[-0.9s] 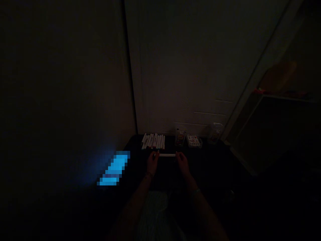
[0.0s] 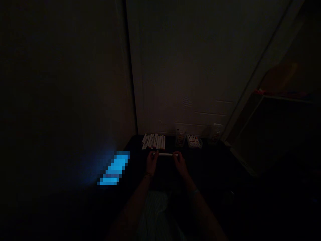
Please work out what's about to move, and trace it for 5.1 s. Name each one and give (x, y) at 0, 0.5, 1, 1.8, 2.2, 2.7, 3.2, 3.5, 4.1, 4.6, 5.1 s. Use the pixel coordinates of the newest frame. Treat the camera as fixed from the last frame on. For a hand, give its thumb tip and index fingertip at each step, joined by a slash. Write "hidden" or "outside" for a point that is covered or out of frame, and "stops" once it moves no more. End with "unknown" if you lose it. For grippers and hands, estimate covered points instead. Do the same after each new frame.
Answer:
white marker pen: (166, 154) (165, 155) (165, 160) (171, 163) (171, 161) (171, 162) (165, 157) (164, 155) (167, 160) stops
left hand: (159, 153)/(158, 153) (159, 153)/(159, 155) (167, 159)/(167, 159) (172, 164)/(173, 159) (171, 162)/(172, 157) (171, 164)/(174, 158) (165, 158)/(164, 153) (159, 155)/(153, 150) (165, 161)/(168, 154) stops
right hand: (176, 156)/(174, 154) (175, 156)/(174, 156) (168, 163)/(166, 159) (171, 163)/(169, 160) (170, 163)/(169, 158) (171, 163)/(167, 160) (168, 162)/(167, 158) (171, 158)/(170, 156) (168, 163)/(167, 159) (169, 162)/(166, 155) (169, 162)/(167, 155)

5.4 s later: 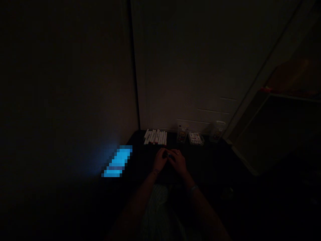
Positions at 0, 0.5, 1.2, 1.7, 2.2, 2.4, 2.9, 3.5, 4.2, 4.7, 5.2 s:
white marker pen: (168, 155) (167, 155) (167, 155) (166, 155) (165, 150) (162, 153) (162, 151) (170, 150) (176, 148) (195, 122) hidden
left hand: (167, 156)/(169, 151) (167, 156)/(168, 151) (166, 151)/(169, 147) (167, 151)/(166, 145) (168, 152)/(166, 146) (164, 149)/(165, 147) (163, 148)/(160, 144) (160, 149)/(159, 149) (161, 150)/(163, 153) (164, 151)/(165, 155) (165, 152)/(165, 155)
right hand: (170, 158)/(167, 150) (169, 158)/(167, 150) (170, 159)/(166, 151) (174, 154)/(173, 146) (173, 154)/(172, 148) (169, 157)/(169, 151) (169, 157)/(171, 148) (182, 149)/(178, 147) (189, 150)/(187, 149) (208, 121)/(207, 120) (187, 123)/(187, 122)

